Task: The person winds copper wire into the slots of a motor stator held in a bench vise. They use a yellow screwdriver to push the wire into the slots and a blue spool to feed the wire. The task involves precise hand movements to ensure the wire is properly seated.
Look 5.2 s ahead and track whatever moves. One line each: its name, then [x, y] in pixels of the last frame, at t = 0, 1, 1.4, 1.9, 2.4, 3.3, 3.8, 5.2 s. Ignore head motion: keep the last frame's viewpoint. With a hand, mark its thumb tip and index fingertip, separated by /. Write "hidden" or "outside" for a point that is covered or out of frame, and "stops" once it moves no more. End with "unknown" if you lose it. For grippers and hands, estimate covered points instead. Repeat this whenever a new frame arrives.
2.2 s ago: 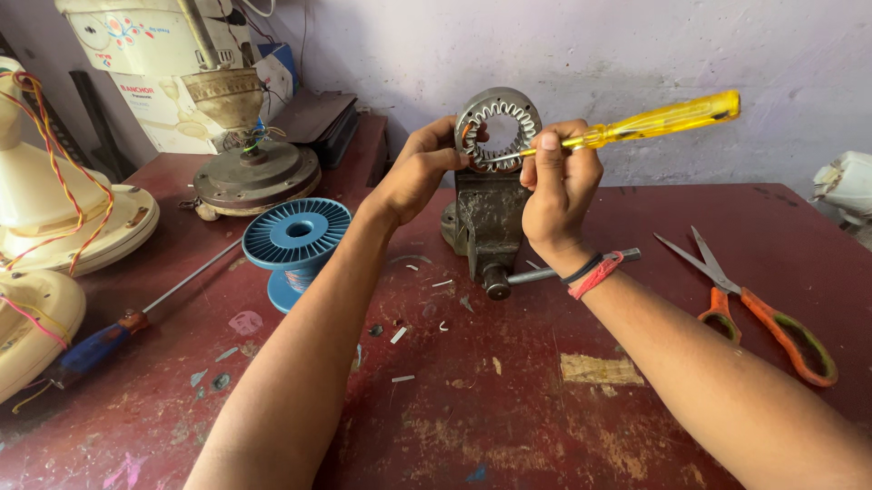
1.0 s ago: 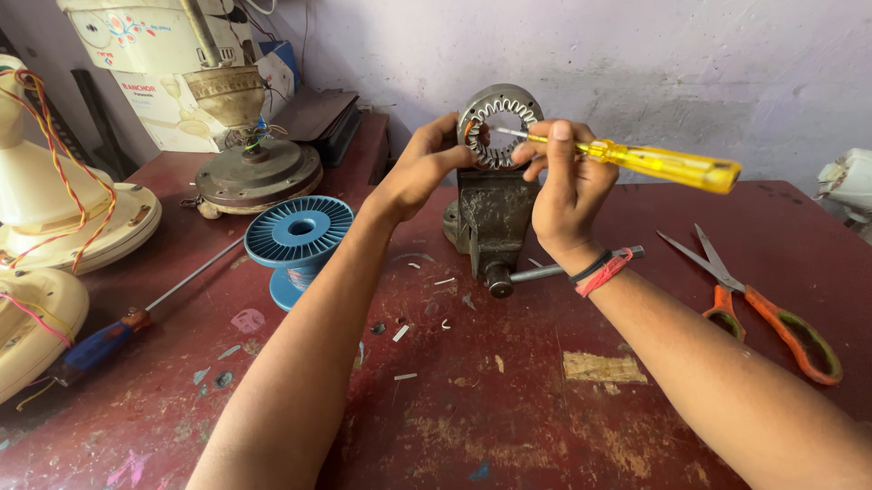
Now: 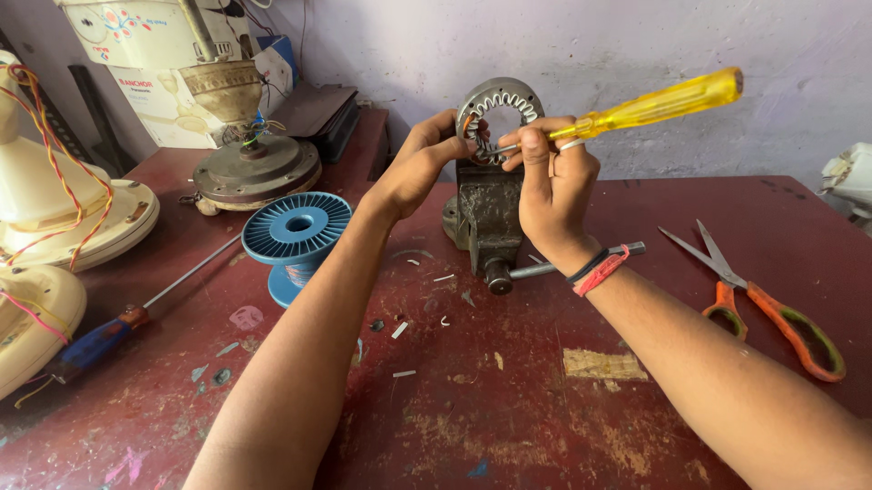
yellow screwdriver: [621, 117] [622, 142] [611, 149] [602, 157] [598, 162] [604, 160] [555, 198] [573, 190]
left hand: [470, 145]/[483, 135] [478, 157]/[483, 132] [477, 156]/[483, 132] [477, 155]/[484, 131] [478, 156]/[486, 126] [471, 169]/[484, 123] [470, 164]/[483, 125] [482, 157]/[485, 127]
right hand: [529, 130]/[522, 135] [533, 143]/[524, 147] [528, 145]/[521, 149] [520, 149]/[514, 153] [519, 149]/[515, 153] [520, 148]/[514, 148] [496, 168]/[499, 170] [507, 163]/[507, 167]

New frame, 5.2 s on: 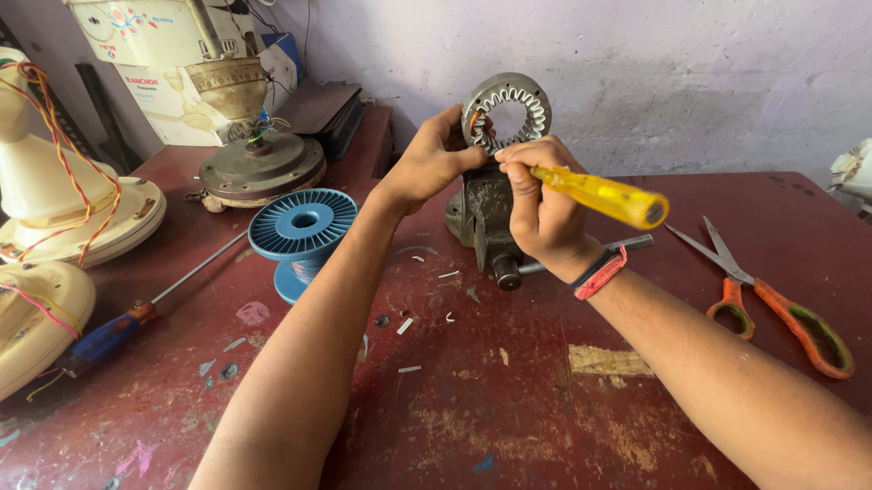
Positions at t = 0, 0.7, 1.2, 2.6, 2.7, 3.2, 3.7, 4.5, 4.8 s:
yellow screwdriver: [579, 186] [609, 167] [586, 173] [621, 126] [618, 128] [553, 204] [592, 181] [506, 235] [570, 224]
left hand: [487, 154]/[490, 124] [469, 148]/[487, 120] [474, 155]/[487, 121] [479, 148]/[489, 123] [480, 149]/[490, 124] [478, 148]/[487, 125] [462, 136]/[477, 125] [460, 124]/[478, 125] [451, 125]/[477, 123]
right hand: [512, 159]/[513, 163] [526, 149]/[523, 144] [509, 153]/[509, 148] [524, 133]/[530, 138] [520, 135]/[530, 141] [487, 168]/[510, 171] [510, 150]/[522, 143] [466, 178]/[483, 168] [506, 163]/[515, 157]

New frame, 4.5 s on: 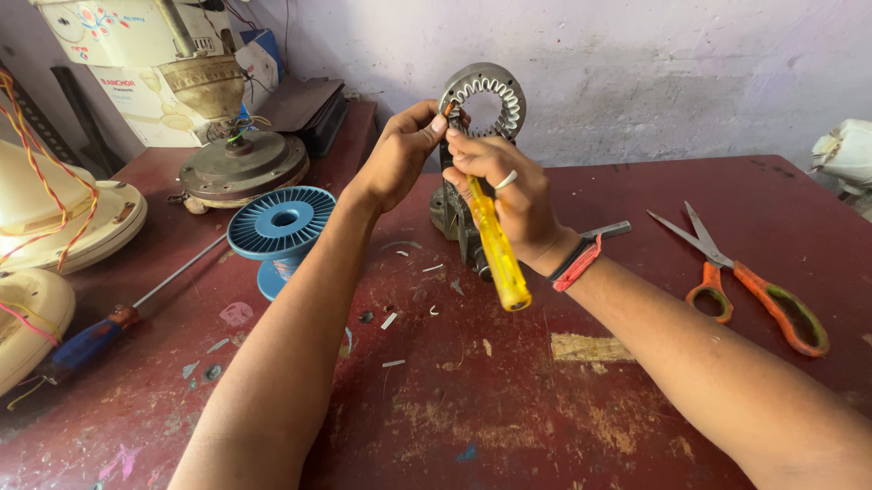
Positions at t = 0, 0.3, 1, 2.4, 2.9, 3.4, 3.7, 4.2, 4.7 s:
yellow screwdriver: [488, 227] [551, 213] [637, 143] [636, 141] [631, 142] [625, 185] [619, 215] [574, 301] [621, 251]
left hand: [441, 118]/[459, 117] [432, 118]/[458, 116] [483, 154]/[482, 108] [498, 154]/[495, 142] [498, 154]/[494, 142] [492, 180]/[490, 133] [495, 187]/[489, 126] [497, 186]/[482, 119] [480, 172]/[459, 111]
right hand: [446, 172]/[462, 160] [485, 155]/[494, 148] [556, 122]/[560, 125] [550, 124]/[554, 132] [548, 123]/[552, 133] [554, 131]/[557, 133] [554, 148]/[558, 143] [522, 266]/[533, 237] [575, 224]/[581, 208]

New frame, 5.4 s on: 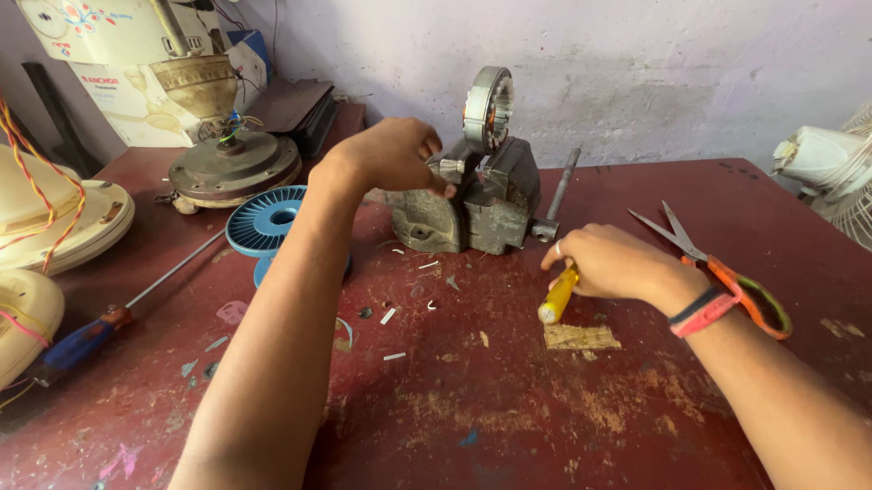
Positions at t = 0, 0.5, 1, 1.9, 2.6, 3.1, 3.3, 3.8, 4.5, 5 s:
yellow screwdriver: [563, 287] [511, 420] [572, 410] [652, 298] [653, 278] [638, 273] [636, 272] [576, 186] [557, 203] [551, 208]
dark metal bench vise: [465, 203] [466, 202] [463, 203] [467, 207] [477, 226] stops
left hand: [444, 194]/[431, 145] [443, 219]/[426, 188] [402, 143]/[407, 124] [432, 176]/[428, 178] [493, 239]/[438, 255] [477, 159]/[445, 119] [484, 160]/[451, 105] [482, 160]/[461, 111] [476, 163]/[474, 125] [468, 149]/[474, 125]
right hand: [561, 287]/[543, 264] [459, 379]/[475, 374] [493, 373]/[475, 356] [614, 213]/[598, 226] [603, 197]/[615, 187] [578, 203]/[585, 196] [567, 205]/[572, 199] [500, 137]/[504, 136] [492, 148]/[498, 148] [490, 154]/[495, 152]

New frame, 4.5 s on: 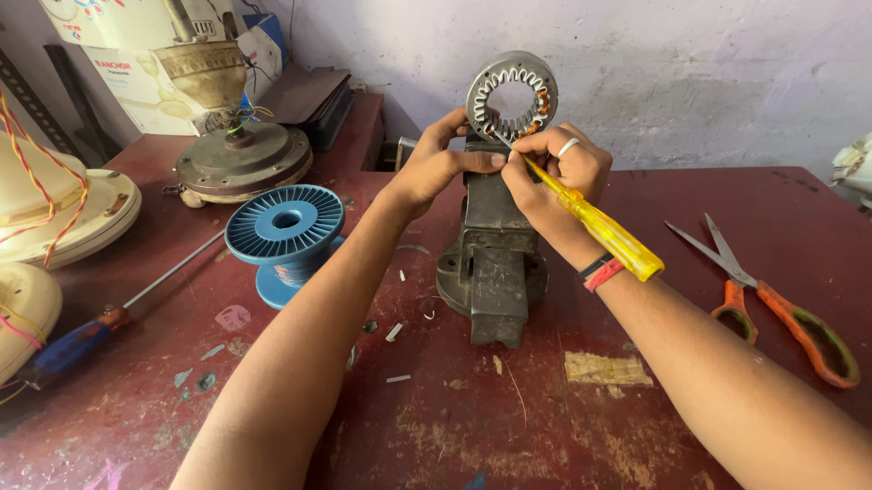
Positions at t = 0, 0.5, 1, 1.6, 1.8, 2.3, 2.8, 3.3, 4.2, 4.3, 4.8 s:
yellow screwdriver: [586, 214] [578, 218] [643, 125] [617, 149] [618, 163] [613, 192] [575, 208] [550, 227] [537, 212] [536, 209] [534, 227]
left hand: [498, 164]/[497, 122] [490, 149]/[498, 122] [497, 135]/[497, 127] stops
right hand: [516, 150]/[523, 150] [513, 156]/[519, 155] [535, 134]/[534, 130] [526, 138]/[526, 134] [525, 143]/[528, 141] [530, 144]/[533, 139] [519, 155]/[524, 148] [516, 161]/[527, 161] [502, 156]/[515, 158] [502, 156]/[517, 157] [507, 163]/[518, 164]

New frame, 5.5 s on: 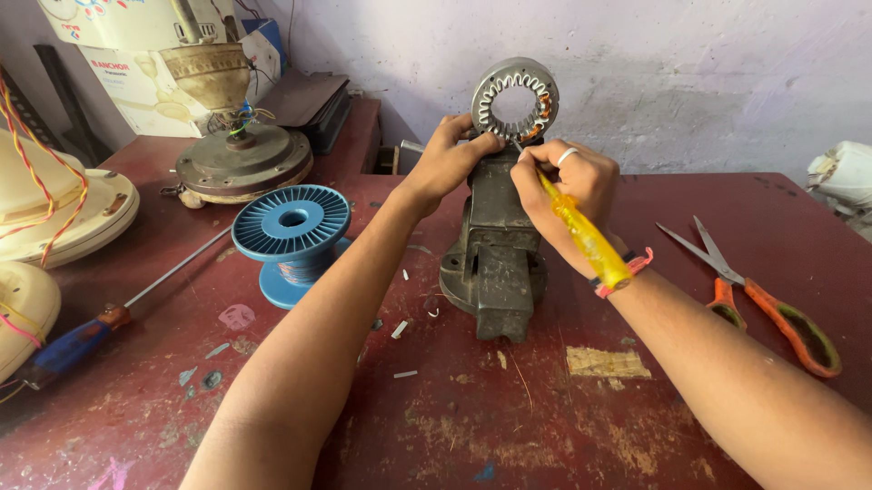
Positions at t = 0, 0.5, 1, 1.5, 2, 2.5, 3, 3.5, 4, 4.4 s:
yellow screwdriver: [574, 218] [558, 224] [544, 222] [533, 211] [526, 214] [530, 215] [535, 207] [536, 221] [557, 213] [604, 165]
left hand: [498, 139]/[496, 129] [501, 142]/[502, 133] [501, 141]/[499, 142] [499, 138]/[499, 139] [496, 141]/[498, 136] [498, 141]/[502, 146] [499, 140]/[502, 146] [498, 141]/[499, 140] stops
right hand: [526, 152]/[530, 155] [519, 156]/[525, 160] [511, 154]/[519, 155] [497, 153]/[511, 149] [501, 164]/[508, 148] [501, 158]/[511, 154] [501, 155]/[509, 153] [505, 167]/[516, 171] [516, 155]/[521, 146] [526, 138]/[522, 140]

